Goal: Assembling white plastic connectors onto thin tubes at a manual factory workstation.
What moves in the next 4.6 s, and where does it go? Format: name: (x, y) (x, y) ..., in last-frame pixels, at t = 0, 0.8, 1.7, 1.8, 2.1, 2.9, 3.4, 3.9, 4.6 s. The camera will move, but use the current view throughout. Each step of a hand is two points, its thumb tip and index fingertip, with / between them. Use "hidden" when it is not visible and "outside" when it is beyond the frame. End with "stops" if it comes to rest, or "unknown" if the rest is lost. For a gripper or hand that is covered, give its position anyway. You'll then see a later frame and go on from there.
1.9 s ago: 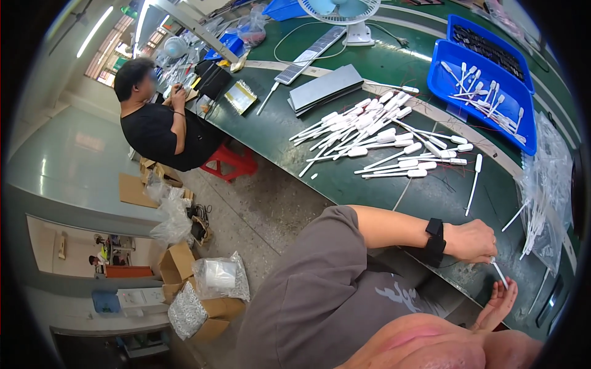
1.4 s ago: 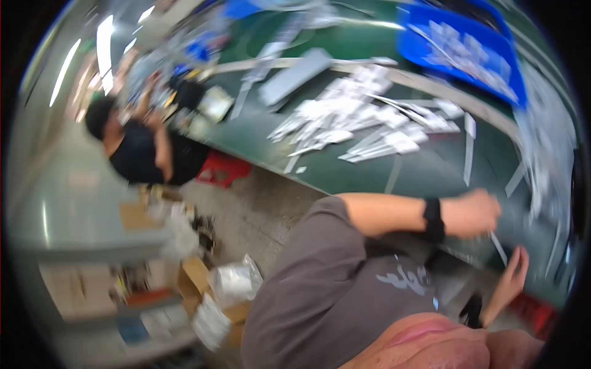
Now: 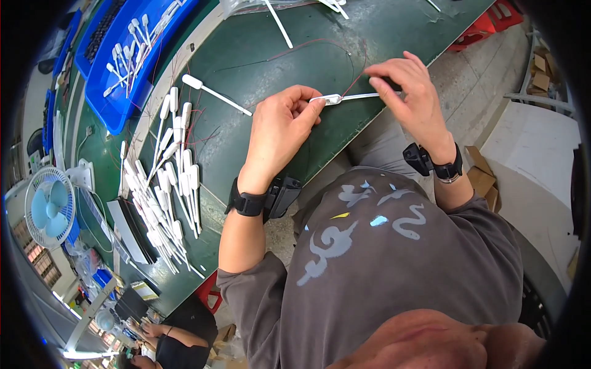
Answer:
white plastic housing with thin stem: (349, 97) (342, 96) (343, 94) (343, 94) (342, 96) (336, 101) stops
thin red and black wire lead: (355, 81) (348, 80) (318, 93) (315, 94) (281, 74) (285, 98) (272, 104) (279, 103) (284, 104)
left hand: (322, 106)/(319, 103) (331, 46)/(347, 31) (312, 94)/(306, 94) (308, 98)/(301, 98) (306, 102)/(300, 101) (300, 131)/(288, 128) (308, 121)/(310, 108) (304, 131)/(308, 109) (309, 136)/(310, 108)
right hand: (376, 83)/(372, 75) (367, 100)/(363, 90) (379, 93)/(375, 85) (380, 92)/(375, 84) (356, 107)/(350, 94) (346, 104)/(343, 95) (348, 106)/(341, 97) (352, 112)/(331, 99) (348, 114)/(324, 101)

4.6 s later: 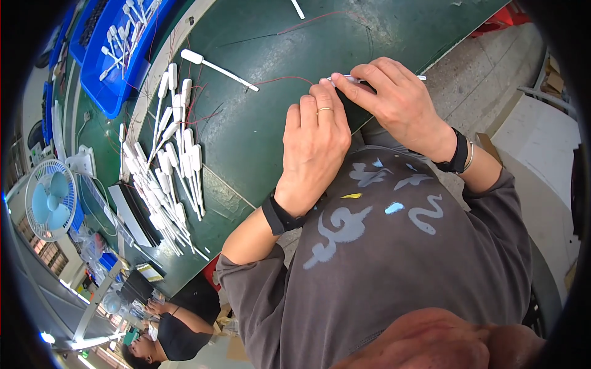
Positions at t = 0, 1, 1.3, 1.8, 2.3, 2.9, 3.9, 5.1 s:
white plastic housing with thin stem: (354, 79) (352, 80) (351, 81) (350, 81) (348, 79) (369, 80) (369, 80) (374, 67)
thin red and black wire lead: (294, 78) (293, 78) (293, 77) (292, 77) (291, 77) (313, 92) (313, 92) (265, 81)
thin red and black wire with small tip: (308, 21) (308, 21) (308, 21) (308, 21) (308, 21) (325, 14) (347, 22) (371, 47)
left hand: (321, 114)/(323, 84) (325, 109)/(324, 90) (321, 109)/(322, 88) (317, 113)/(322, 87) (312, 113)/(322, 85) (295, 40)/(294, 28) (345, 20)/(340, 18) (357, 72)/(356, 63)
right hand: (364, 92)/(339, 77) (366, 92)/(337, 80) (368, 96)/(338, 80) (367, 98)/(340, 83) (363, 95)/(340, 80) (374, 27)/(369, 18) (372, 28)/(370, 19) (422, 52)/(423, 48)

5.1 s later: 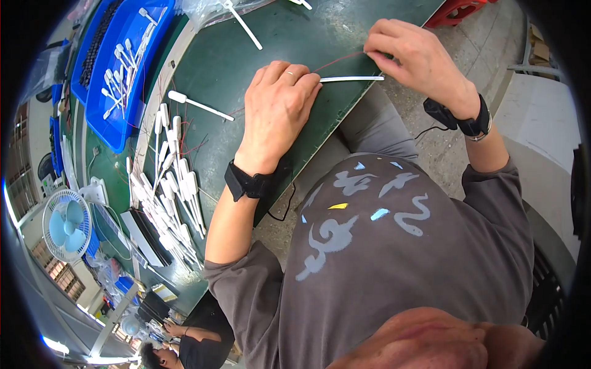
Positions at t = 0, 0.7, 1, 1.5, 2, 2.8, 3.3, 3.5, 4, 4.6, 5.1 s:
white plastic housing with thin stem: (334, 79) (339, 78) (366, 84) (351, 73) (340, 79) (328, 83) (326, 84) (329, 83) (328, 83) (323, 83) (323, 85)
thin red and black wire lead: (238, 112) (241, 110) (259, 103) (252, 104) (246, 107) (240, 110) (239, 106) (239, 106) (239, 107) hidden hidden
thin red and black wire with small tip: (337, 59) (345, 64) (362, 59) (359, 61) (337, 71) (328, 83) stops
left hand: (319, 88)/(315, 80) (328, 80)/(326, 64) (358, 70)/(356, 56) (340, 71)/(337, 66) (327, 75)/(325, 69) (311, 94)/(309, 77) (310, 96)/(308, 85) unknown
right hand: (376, 53)/(375, 49) (381, 71)/(380, 63) (378, 64)/(375, 57) (388, 63)/(382, 55) (361, 75)/(350, 65) (360, 85)/(348, 75) (357, 89)/(345, 79) (356, 89)/(346, 80) (356, 90)/(344, 80) stops

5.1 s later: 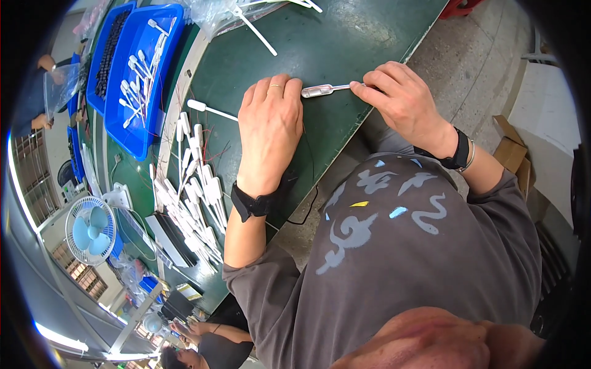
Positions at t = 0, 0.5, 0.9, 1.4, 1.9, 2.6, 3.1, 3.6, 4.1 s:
white plastic housing with thin stem: (340, 88) (342, 87) (350, 86) (336, 87) (333, 90) (323, 96) (322, 96) (328, 96) (337, 97)
thin red and black wire lead: hidden (258, 115) hidden hidden hidden hidden hidden hidden (286, 113)
left hand: (297, 95)/(296, 86) (328, 91)/(329, 86) unknown
right hand: (374, 96)/(359, 84) (372, 96)/(356, 85) (374, 97)/(352, 86) (361, 112)/(341, 88) (360, 112)/(332, 90) (336, 100)/(330, 91) (336, 98)/(331, 91) (327, 100)/(326, 103) (330, 93)/(333, 96)

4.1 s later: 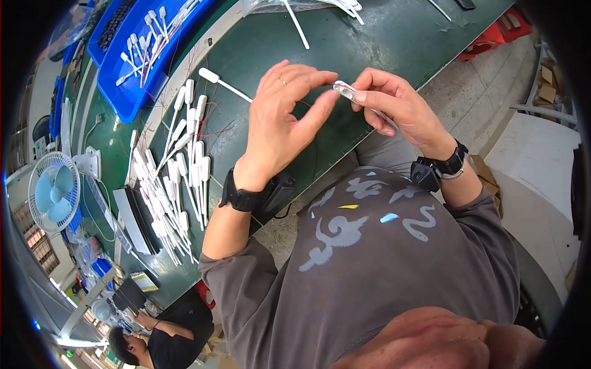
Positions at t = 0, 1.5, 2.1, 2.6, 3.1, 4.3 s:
white plastic housing with thin stem: (362, 101) (338, 88) (335, 88) (340, 94) (345, 91) (397, 75)
thin red and black wire lead: (309, 104) (309, 98) (307, 98) (319, 106) (322, 93) (309, 109)
left hand: (328, 95)/(331, 77) (331, 93)/(327, 89) (329, 92)/(324, 89) (340, 99)/(331, 95) (330, 97)/(328, 87) (291, 13)/(272, 21)
right hand: (358, 96)/(357, 100) (345, 97)/(347, 97) (342, 99)/(344, 100) (343, 99)/(341, 104) (346, 87)/(347, 99) (401, 42)/(379, 44)

